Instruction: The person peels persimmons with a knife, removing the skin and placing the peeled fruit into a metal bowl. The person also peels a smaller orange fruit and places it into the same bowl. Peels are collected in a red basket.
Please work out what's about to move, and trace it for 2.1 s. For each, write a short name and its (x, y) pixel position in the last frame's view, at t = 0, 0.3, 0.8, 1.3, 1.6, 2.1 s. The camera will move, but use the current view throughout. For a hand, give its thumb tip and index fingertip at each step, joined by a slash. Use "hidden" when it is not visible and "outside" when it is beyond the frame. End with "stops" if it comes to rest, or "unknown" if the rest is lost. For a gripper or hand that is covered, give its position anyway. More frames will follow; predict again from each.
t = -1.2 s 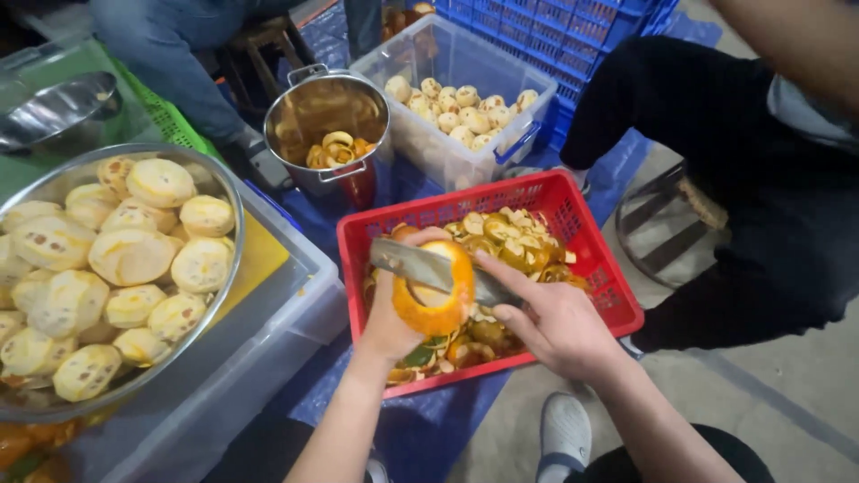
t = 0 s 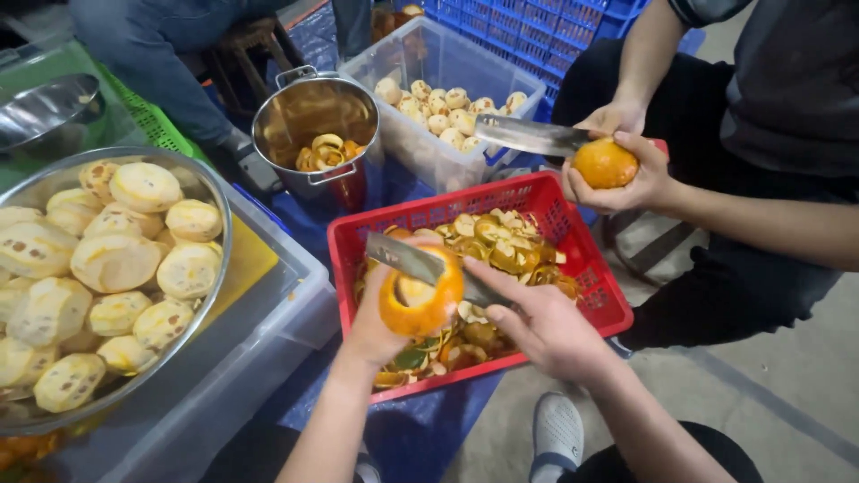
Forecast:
partly peeled orange persimmon: (421, 288) (426, 275) (410, 275) (414, 285) (423, 297) (420, 283)
left hand: (462, 318)/(436, 231) (472, 314)/(434, 236) (451, 299)/(417, 222) (455, 306)/(416, 224) (449, 306)/(420, 226) (461, 302)/(431, 239)

